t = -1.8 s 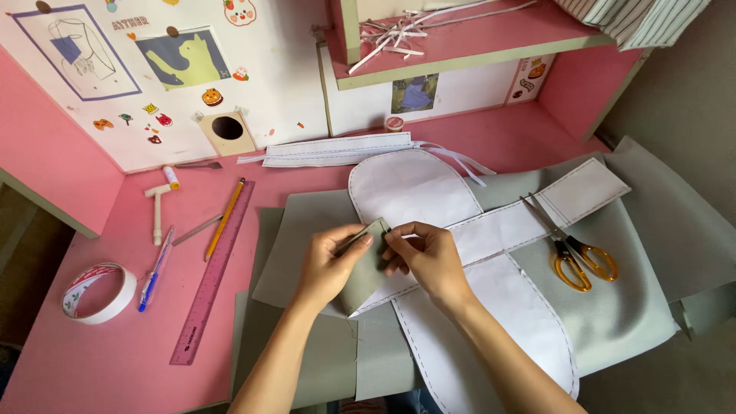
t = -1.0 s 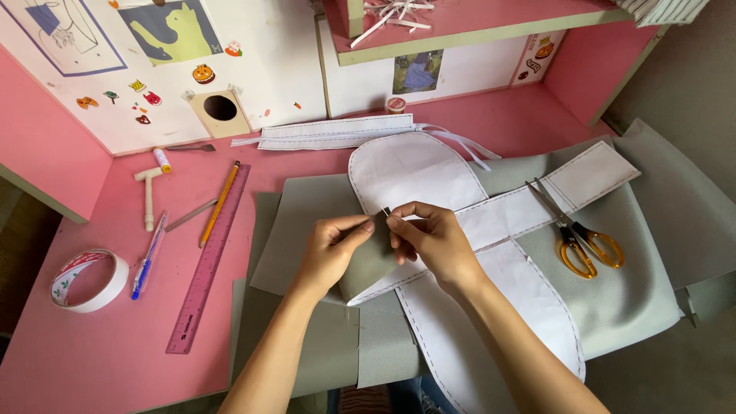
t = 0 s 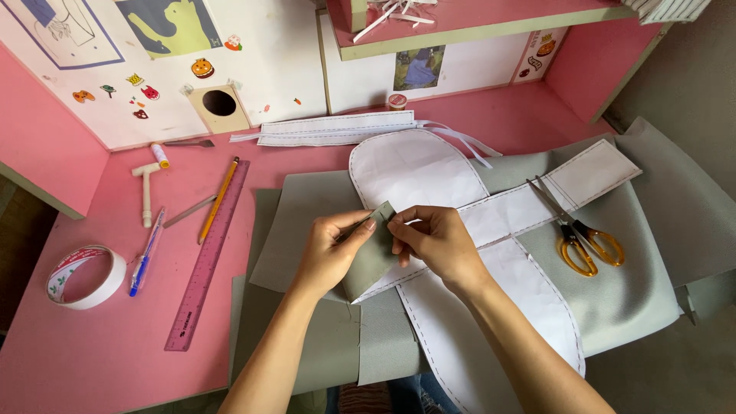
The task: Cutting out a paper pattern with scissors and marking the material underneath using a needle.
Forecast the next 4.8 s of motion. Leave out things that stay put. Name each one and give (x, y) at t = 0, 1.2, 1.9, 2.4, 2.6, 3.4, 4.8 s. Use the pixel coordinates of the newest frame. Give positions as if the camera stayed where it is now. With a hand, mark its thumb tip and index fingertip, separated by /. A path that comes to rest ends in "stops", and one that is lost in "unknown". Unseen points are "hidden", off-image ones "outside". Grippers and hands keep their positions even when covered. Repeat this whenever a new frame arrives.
left hand: (374, 227)/(384, 217) (370, 228)/(380, 227) (364, 228)/(368, 226) (367, 224)/(372, 228) (367, 224)/(371, 228) (370, 225)/(377, 228) (367, 223)/(372, 223)

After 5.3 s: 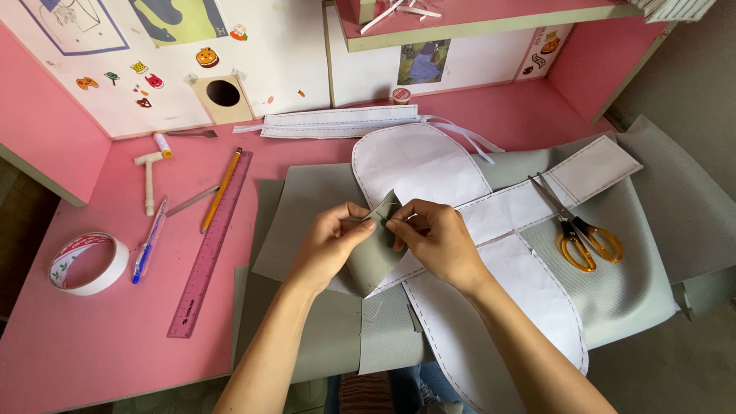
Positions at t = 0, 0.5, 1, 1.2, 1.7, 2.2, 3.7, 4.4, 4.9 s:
sewing needle: (382, 217) (386, 219) (384, 220) (384, 220) (395, 225) hidden hidden hidden hidden

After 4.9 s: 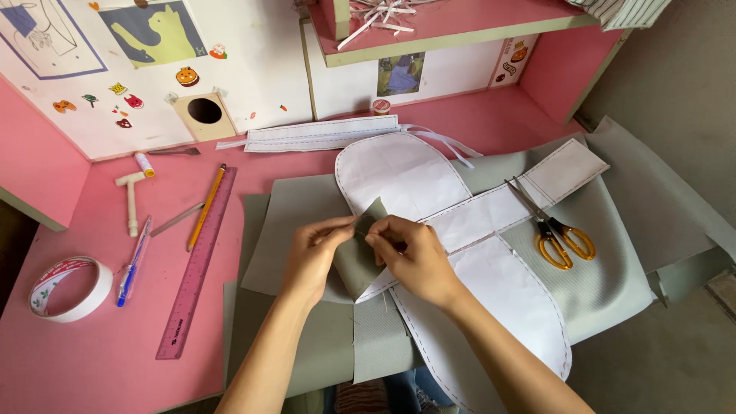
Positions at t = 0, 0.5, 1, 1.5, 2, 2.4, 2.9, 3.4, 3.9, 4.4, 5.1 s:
sewing needle: hidden hidden hidden hidden hidden (377, 238) (373, 242) (377, 237) (374, 233) (393, 231) (383, 241)
left hand: (357, 225)/(359, 217) (358, 227)/(359, 224) (358, 230)/(361, 227) (366, 233)/(366, 222) (369, 235)/(372, 230) (378, 241)/(380, 236) (364, 238)/(368, 222) (365, 242)/(359, 221) (370, 241)/(361, 228) (388, 250)/(377, 253) (383, 248)/(380, 244)
right hand: (370, 239)/(368, 244) (377, 231)/(376, 235) (373, 236)/(366, 241) (380, 234)/(377, 239) (378, 232)/(376, 238) (385, 237)/(382, 243) (380, 250)/(377, 256) (382, 242)/(377, 247) (379, 235)/(377, 238) (398, 235)/(393, 241) (388, 245)/(385, 251)

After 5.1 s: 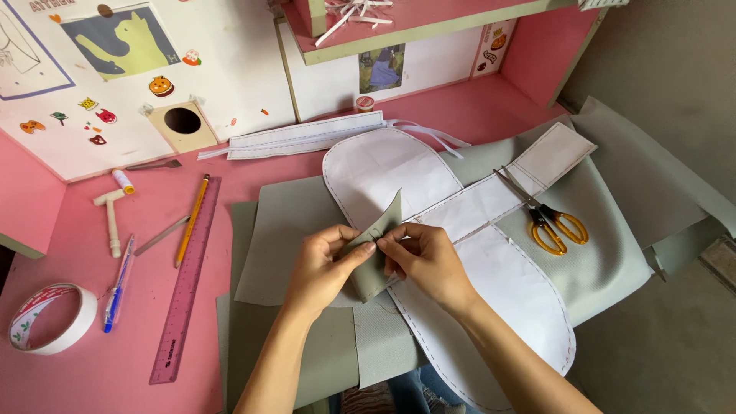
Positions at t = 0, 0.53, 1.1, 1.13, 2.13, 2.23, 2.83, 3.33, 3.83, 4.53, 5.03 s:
white paper pattern with gray backing: (436, 222) (436, 220) (439, 225) (440, 226) (442, 227) (442, 228) (436, 241) (444, 236) (438, 253) (437, 244) (431, 240)
sewing needle: (375, 239) (375, 240) (408, 219) (409, 218) hidden hidden hidden (386, 236) (394, 240) (404, 245) (404, 245)
left hand: (375, 246)/(372, 242) (384, 246)/(384, 246) (361, 247)/(361, 232) (360, 247)/(361, 233) (369, 253)/(363, 240) (369, 252)/(362, 239) (369, 253)/(363, 237) (331, 278)/(330, 260) (308, 312)/(304, 296) (224, 310)/(262, 314) (258, 348)/(225, 288)
right hand: (380, 243)/(377, 250) (380, 239)/(379, 247) (421, 221)/(415, 227) (420, 221)/(416, 228) (382, 248)/(377, 255) (381, 249)/(378, 255) (453, 192)/(443, 198) (395, 254)/(392, 260) (353, 307)/(351, 314) (435, 232)/(430, 227) (538, 235)/(554, 231)

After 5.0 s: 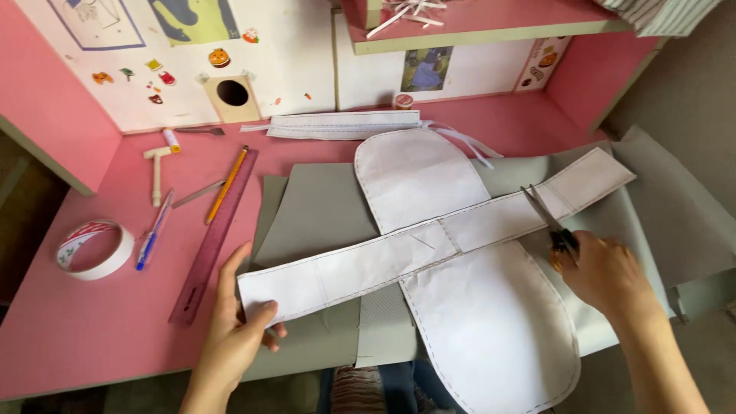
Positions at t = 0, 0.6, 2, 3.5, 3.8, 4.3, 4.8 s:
white paper pattern with gray backing: (450, 236) (445, 238) (419, 238) (414, 240) stops
orange-handled scissors: (560, 236) (502, 276) (314, 338) (311, 342) (306, 336) stops
left hand: (273, 305)/(252, 246) (307, 322)/(296, 279) (287, 295)/(262, 288) (284, 297)/(258, 291) stops
right hand: (559, 253)/(576, 253) (501, 314)/(495, 268) (309, 350)/(292, 339) (306, 363)/(294, 341) (307, 348)/(290, 344) (303, 348)/(288, 339) (303, 355)/(289, 336)

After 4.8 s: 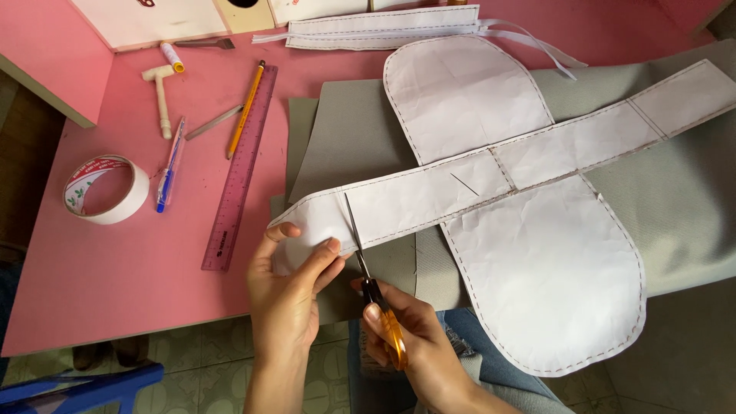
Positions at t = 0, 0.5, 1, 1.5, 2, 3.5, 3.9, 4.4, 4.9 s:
orange-handled scissors: (370, 289) (371, 288) (371, 276) (366, 272) (367, 275) (360, 268) (354, 258) (350, 261) (349, 263)
left hand: (332, 243)/(300, 238) (333, 242)/(301, 237) (332, 243)/(300, 237) (332, 245)/(301, 238) (334, 245)/(300, 239) (317, 247)/(289, 238) stops
right hand: (368, 311)/(346, 287) (368, 313)/(349, 287) (369, 289)/(367, 313) (362, 290)/(351, 299) (360, 295)/(350, 295) (364, 281)/(340, 288) (350, 271)/(351, 294) (342, 276)/(347, 301) (339, 279)/(339, 297)

